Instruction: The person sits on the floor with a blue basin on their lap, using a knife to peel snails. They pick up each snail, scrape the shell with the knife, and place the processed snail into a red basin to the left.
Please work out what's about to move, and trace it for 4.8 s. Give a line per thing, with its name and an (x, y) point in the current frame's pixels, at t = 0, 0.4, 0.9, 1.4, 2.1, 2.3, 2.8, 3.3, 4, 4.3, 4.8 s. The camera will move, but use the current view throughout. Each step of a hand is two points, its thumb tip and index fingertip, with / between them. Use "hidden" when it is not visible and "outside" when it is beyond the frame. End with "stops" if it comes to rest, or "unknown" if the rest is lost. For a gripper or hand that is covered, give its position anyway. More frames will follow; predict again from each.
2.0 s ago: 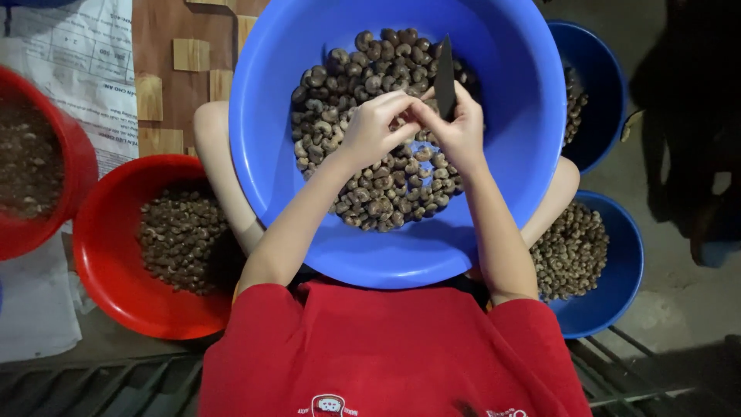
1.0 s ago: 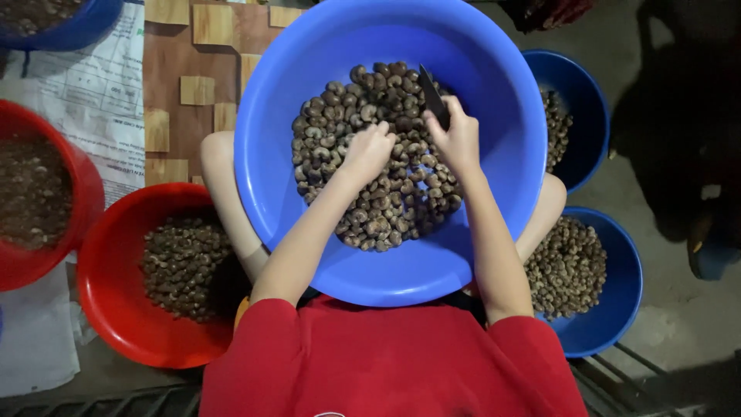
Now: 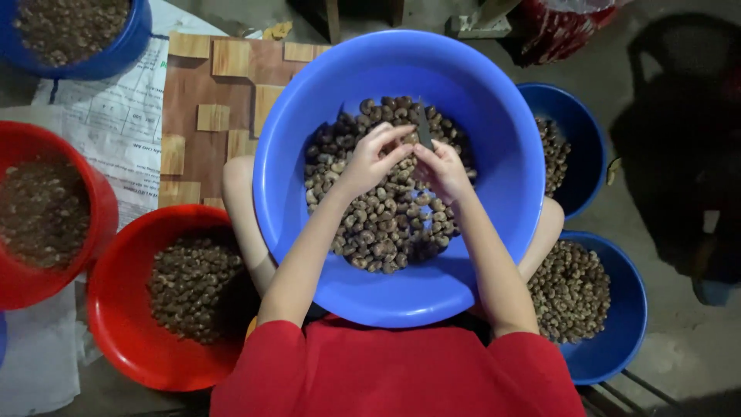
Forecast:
dark-bladed knife: (424, 130) (432, 128) (416, 132) (419, 133) (434, 133) (413, 141) (424, 139) (425, 131) (440, 137) (583, 139) (517, 118)
small brown snail-like nut: (410, 137) (413, 143) (389, 126) (399, 136) (414, 145) (396, 134) (406, 159) (395, 139) (415, 151) (563, 118) hidden
left hand: (410, 146)/(413, 130) (407, 151)/(410, 143) (384, 131)/(385, 124) (397, 143)/(396, 131) (404, 151)/(416, 155) (397, 141)/(401, 138) (407, 167)/(406, 151) (398, 148)/(397, 144) (411, 162)/(410, 146) (367, 146)/(351, 117) (427, 182)/(413, 187)
right hand: (415, 145)/(421, 158) (418, 145)/(423, 160) (424, 145)/(434, 150) (426, 145)/(436, 149) (418, 148)/(416, 144) (420, 150)/(431, 161) (410, 153)/(418, 158) (423, 147)/(417, 155) (409, 154)/(422, 142) (560, 126)/(599, 127) (500, 123)/(511, 120)

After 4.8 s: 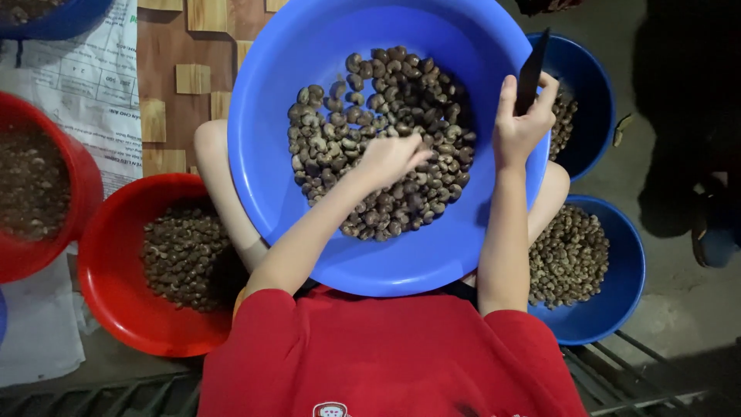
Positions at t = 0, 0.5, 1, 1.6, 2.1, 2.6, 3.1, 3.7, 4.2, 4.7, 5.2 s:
dark-bladed knife: (531, 74) (427, 103) (428, 107) (422, 101) (428, 95) (422, 103) (435, 99) (424, 111) (609, 100) (521, 79) (494, 79)
small brown snail-like nut: hidden (407, 111) (410, 105) (400, 108) (398, 112) (392, 101) (408, 121) (407, 125) (577, 79) hidden hidden
left hand: (428, 148)/(413, 153) (407, 119)/(411, 107) (409, 117)/(414, 101) (401, 119)/(401, 108) (401, 117)/(400, 102) (393, 106)/(393, 91) (409, 127)/(407, 119) (408, 134)/(397, 127) (395, 162)/(399, 166) (379, 180)/(384, 180) (374, 173)/(376, 172)
right hand: (511, 80)/(525, 76) (417, 118)/(421, 110) (412, 123)/(418, 112) (431, 112)/(436, 118) (428, 113)/(424, 120) (434, 116)/(443, 124) (430, 120)/(418, 123) (399, 133)/(420, 126) (588, 82)/(637, 85) (502, 79)/(520, 77) (480, 84)/(492, 83)

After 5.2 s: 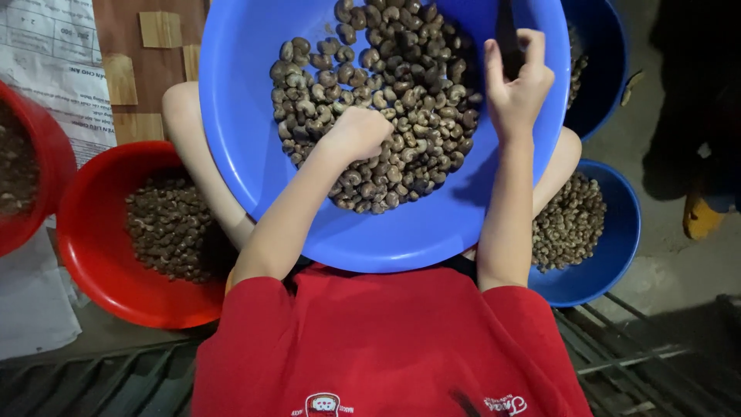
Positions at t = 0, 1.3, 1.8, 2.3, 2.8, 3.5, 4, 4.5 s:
dark-bladed knife: (508, 37) (432, 44) (442, 48) (432, 68) (441, 51) (423, 65) (506, 62) (642, 51)
small brown snail-like nut: hidden (418, 88) (407, 68) (400, 68) (417, 90) (404, 66) hidden hidden
left hand: (368, 143)/(371, 142) (407, 90)/(416, 73) (402, 79)/(413, 83) (391, 81)/(397, 73) (422, 105)/(415, 79) (404, 74)/(410, 68) (423, 104)/(416, 75) (465, 189)/(476, 178)
right hand: (491, 43)/(505, 42) (431, 70)/(426, 87) (443, 71)/(433, 77) (440, 81)/(450, 96) (430, 77)/(424, 85) (424, 78)/(433, 95) (472, 64)/(482, 66) (622, 40)/(659, 39)

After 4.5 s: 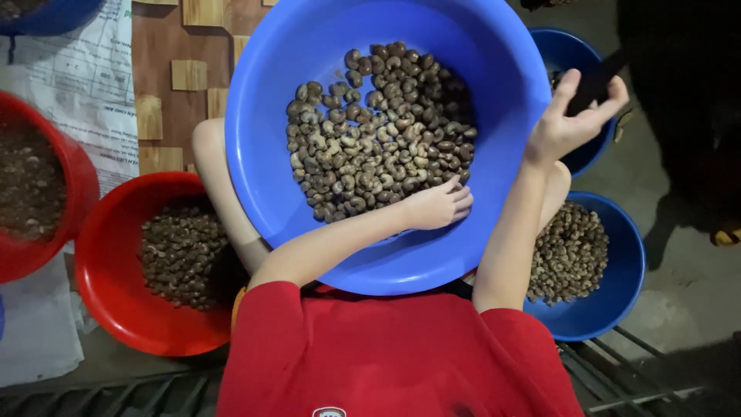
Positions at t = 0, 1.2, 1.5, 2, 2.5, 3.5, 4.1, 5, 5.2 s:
dark-bladed knife: (595, 83) (431, 99) (427, 93) (411, 105) (419, 103) (436, 102) (417, 98) (430, 100) (424, 104)
small brown snail-like nut: hidden (405, 122) (408, 110) (392, 98) (380, 97) (410, 120) (387, 107) (402, 127) (394, 114)
left hand: (455, 212)/(465, 202) (409, 131)/(416, 108) (405, 122)/(409, 97) (390, 108)/(387, 90) (382, 100)/(380, 87) (404, 130)/(412, 127) (387, 115)/(390, 115) (403, 135)/(402, 113) (391, 127)/(394, 107)
right hand: (577, 75)/(609, 74) (413, 121)/(414, 117) (415, 116)/(416, 128) (416, 120)/(416, 118) (432, 120)/(432, 118) (415, 119)/(413, 115) (423, 115)/(434, 127) (412, 127)/(410, 129) (411, 126)/(407, 128)

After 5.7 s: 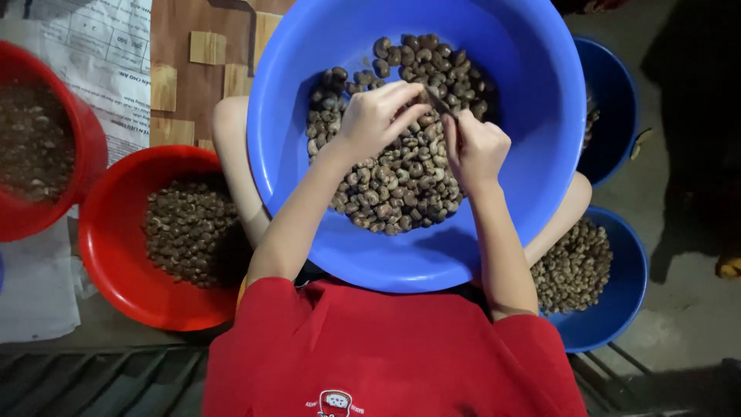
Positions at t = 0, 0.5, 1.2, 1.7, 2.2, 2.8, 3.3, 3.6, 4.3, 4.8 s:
dark-bladed knife: (439, 103) (492, 101) (479, 100) (486, 93) (472, 94) (452, 116) (469, 104) (458, 108) (440, 105) (440, 106)
small brown snail-like nut: hidden hidden (420, 106) (451, 125) (449, 115) (431, 102) (439, 112) (430, 125) (425, 100) (421, 99)
left hand: (425, 104)/(424, 93) (444, 118)/(447, 92) (422, 115)/(422, 99) (446, 130)/(449, 120) (446, 121)/(454, 128) (427, 113)/(431, 102) (431, 124)/(438, 114) (432, 131)/(439, 113) (424, 107)/(428, 93) (422, 105)/(422, 91)
right hand: (447, 115)/(456, 131) (467, 110)/(477, 101) (459, 117)/(478, 96) (463, 110)/(459, 112) (466, 109)/(467, 105) (461, 122)/(460, 125) (470, 113)/(472, 118) (433, 122)/(450, 128) (446, 119)/(446, 123) (448, 119)/(453, 122)

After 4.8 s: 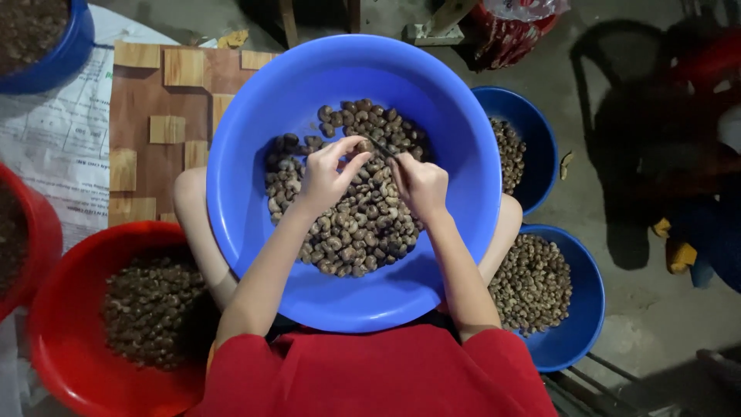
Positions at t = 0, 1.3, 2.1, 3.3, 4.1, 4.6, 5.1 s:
dark-bladed knife: (384, 151) (384, 151) (389, 152) (431, 136) (388, 160) stops
small brown snail-like nut: (365, 147) (371, 157) (377, 158) hidden hidden hidden hidden
small brown snail-like nut: hidden hidden hidden (360, 160) (372, 155) (375, 146) (373, 160)
left hand: (367, 152)/(364, 140) (371, 164)/(371, 171) (375, 168)/(379, 164) (361, 163)/(360, 158) (370, 162)/(381, 156) (363, 157)/(379, 155) (370, 170)/(377, 162)
right hand: (393, 160)/(398, 163) (393, 164)/(394, 165) (395, 162)/(401, 166) (411, 154)/(414, 156) (396, 167)/(399, 172) stops

